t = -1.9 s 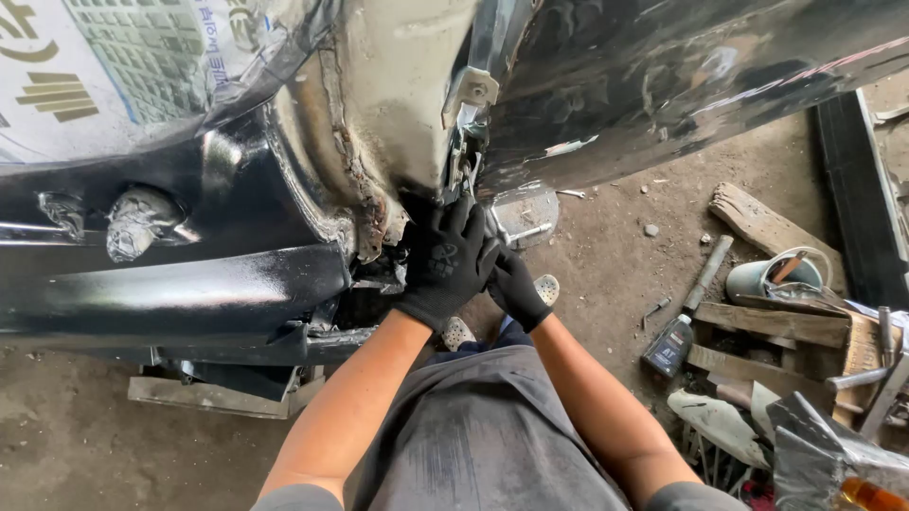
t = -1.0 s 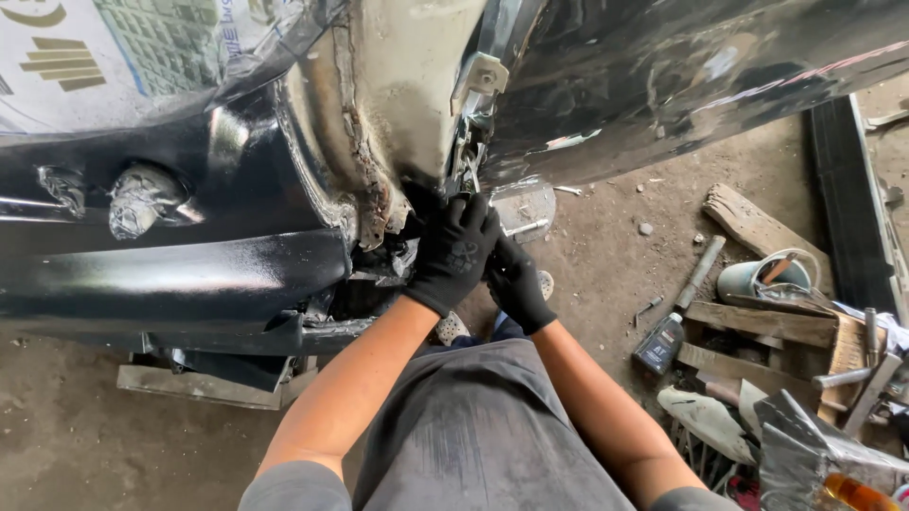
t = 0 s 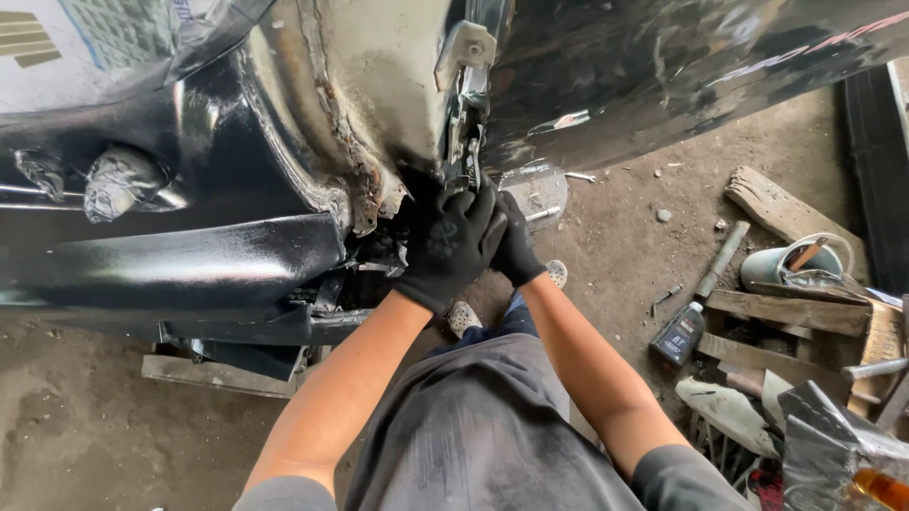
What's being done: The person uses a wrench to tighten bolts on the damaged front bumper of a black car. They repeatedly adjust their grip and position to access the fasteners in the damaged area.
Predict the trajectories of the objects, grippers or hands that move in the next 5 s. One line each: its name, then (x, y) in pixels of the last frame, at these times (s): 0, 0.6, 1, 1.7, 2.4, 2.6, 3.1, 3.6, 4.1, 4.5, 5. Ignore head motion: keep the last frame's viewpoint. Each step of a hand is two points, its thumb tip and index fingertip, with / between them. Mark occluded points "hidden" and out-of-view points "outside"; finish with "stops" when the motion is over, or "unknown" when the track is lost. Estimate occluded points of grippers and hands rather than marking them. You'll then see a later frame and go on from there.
silver combination wrench: (473, 166) (473, 145) hidden hidden hidden hidden (478, 134) (476, 137) (479, 173) (506, 125) (519, 138)
left hand: (502, 221)/(490, 186) (492, 223)/(487, 170) (491, 188)/(476, 156) (496, 179)/(474, 147) (482, 191)/(474, 154) (481, 182)/(474, 139) (494, 207)/(480, 152) (461, 194)/(471, 162) (463, 202)/(469, 164) (463, 192)/(463, 155) (480, 198)/(470, 158)
right hand: (480, 217)/(480, 189) (467, 206)/(472, 172) (465, 189)/(472, 153) (456, 181)/(455, 149) (471, 185)/(480, 150) (471, 194)/(479, 163) (476, 196)/(483, 159) (472, 208)/(472, 187) (489, 208)/(489, 179) (502, 131)/(498, 108) (498, 143)/(500, 128)

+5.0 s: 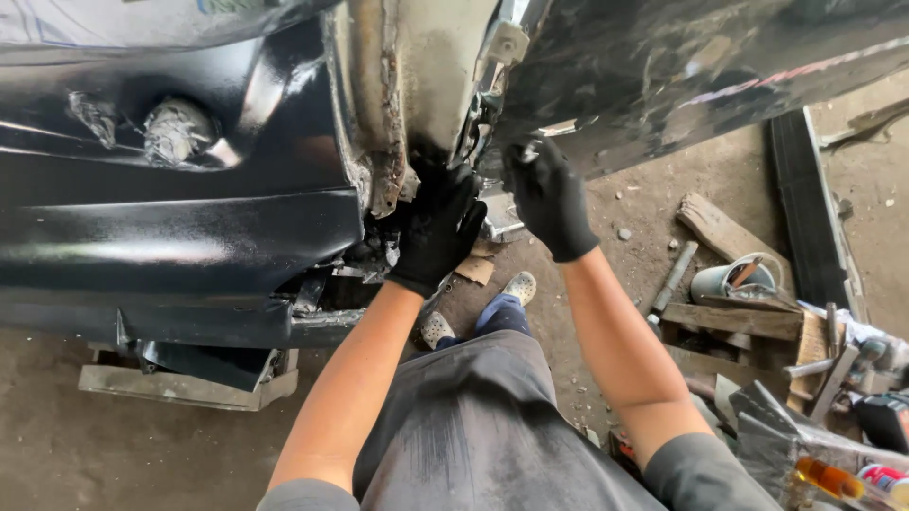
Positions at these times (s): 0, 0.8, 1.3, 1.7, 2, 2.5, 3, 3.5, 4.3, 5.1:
silver combination wrench: (525, 152) (483, 179) (475, 190) (473, 188) (475, 191) (489, 186) (513, 136) (487, 193) (477, 196) (505, 173)
left hand: (478, 208)/(471, 170) (508, 225)/(487, 205) (493, 206)/(480, 188) (497, 194)/(490, 181) (494, 199)/(491, 188) (505, 203)/(487, 189) (514, 188)/(456, 153) (493, 204)/(489, 200) (496, 208)/(493, 201) (505, 190)/(467, 163)
right hand: (506, 155)/(508, 142) (475, 191)/(462, 161) (485, 199)/(455, 175) (477, 200)/(459, 185) (484, 205)/(465, 186) (493, 196)/(475, 185) (485, 141)/(474, 130) (502, 204)/(472, 186) (484, 208)/(459, 191) (488, 163)/(477, 152)

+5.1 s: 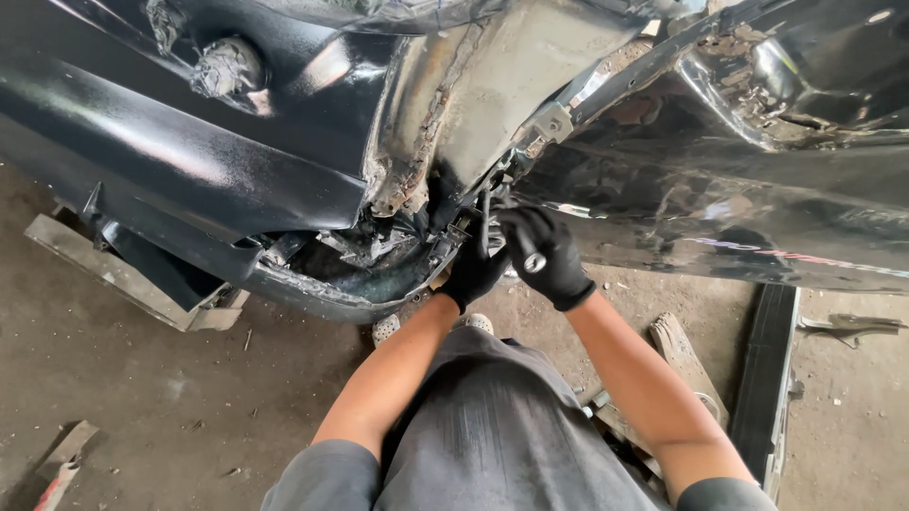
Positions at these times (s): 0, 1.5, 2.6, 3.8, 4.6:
silver combination wrench: (521, 241) (544, 198) (493, 239) (524, 223) (549, 206)
left hand: (514, 251)/(492, 212) (517, 250)/(480, 199) (497, 252)/(490, 226) (515, 251)/(481, 199) (516, 247)/(481, 197)
right hand: (512, 226)/(507, 213) (518, 200)/(508, 190) (495, 246)/(486, 221) (507, 219)/(499, 202) (508, 216)/(505, 208)

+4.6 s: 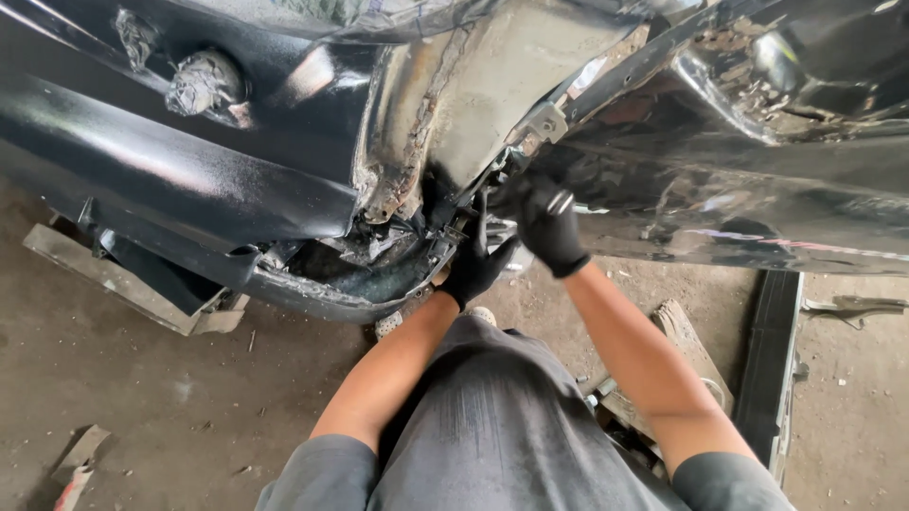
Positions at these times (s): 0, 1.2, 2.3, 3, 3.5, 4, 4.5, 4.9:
silver combination wrench: (548, 200) (487, 236) (495, 245) (498, 285) (445, 290) (425, 305) (433, 305) (432, 305)
left hand: (517, 243)/(479, 193) (497, 255)/(486, 226) (501, 254)/(494, 228) (509, 274)/(505, 257) (450, 265)/(455, 272) (429, 282)/(440, 280) (442, 281)/(452, 291) (438, 281)/(449, 289)
right hand: (506, 213)/(503, 205) (484, 239)/(479, 216) (490, 252)/(486, 229) (515, 293)/(504, 254) (517, 210)/(503, 200) (498, 189)/(498, 186) (512, 188)/(498, 196) (522, 187)/(508, 194)

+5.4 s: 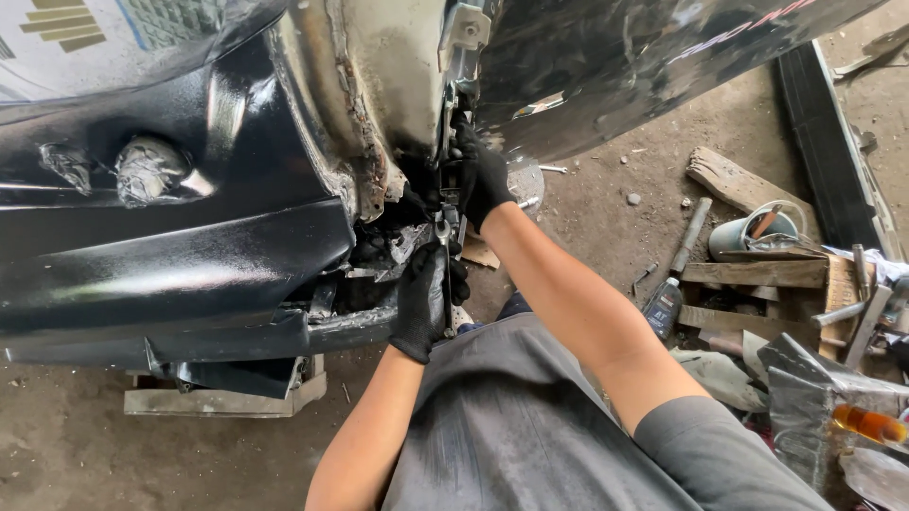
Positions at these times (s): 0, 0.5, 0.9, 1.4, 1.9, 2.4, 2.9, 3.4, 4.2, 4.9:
silver combination wrench: (446, 275) (440, 235) (443, 219) hidden hidden hidden hidden hidden hidden hidden
left hand: (438, 251)/(454, 252) (442, 216)/(450, 218) (441, 213)/(439, 202) (444, 197)/(431, 190) (447, 199)/(435, 190) (444, 195)/(432, 189) (448, 187)/(437, 180) (444, 189)/(431, 178) (446, 189)/(427, 175) (445, 187)/(436, 177)

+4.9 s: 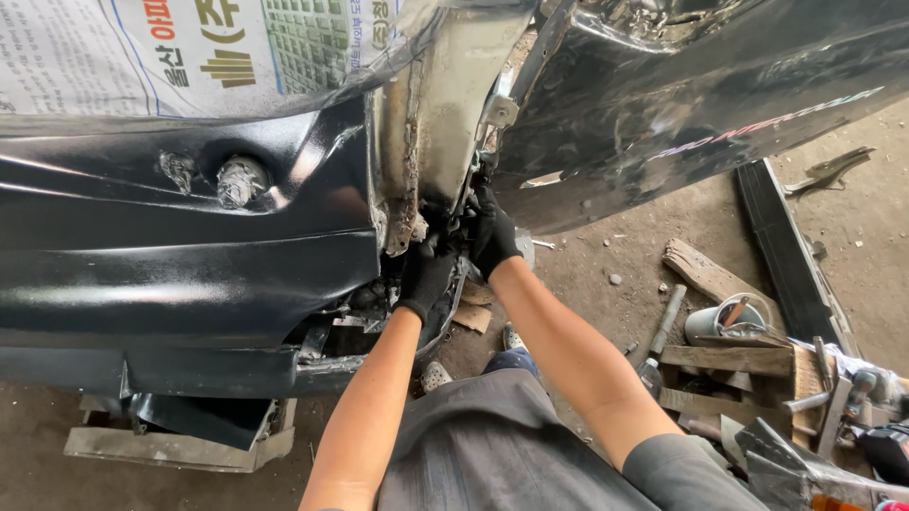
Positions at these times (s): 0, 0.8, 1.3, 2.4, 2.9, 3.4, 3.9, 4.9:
silver combination wrench: hidden hidden hidden (468, 256) (498, 284) (496, 283) (493, 278) hidden
small metal bolt: hidden hidden hidden (540, 244) (554, 302) (547, 300) (541, 285) hidden
left hand: (458, 245)/(450, 235) (460, 247)/(451, 237) (458, 249)/(453, 243) (495, 265)/(496, 264) (534, 313)/(548, 292) (534, 311)/(545, 290) (533, 300)/(540, 278) (432, 275)/(411, 268)
right hand: (482, 181)/(472, 197) (473, 189)/(472, 203) (474, 190)/(469, 207) (561, 253)/(558, 232) (564, 318)/(580, 294) (558, 325)/(572, 296) (550, 301)/(561, 277) (522, 192)/(524, 183)

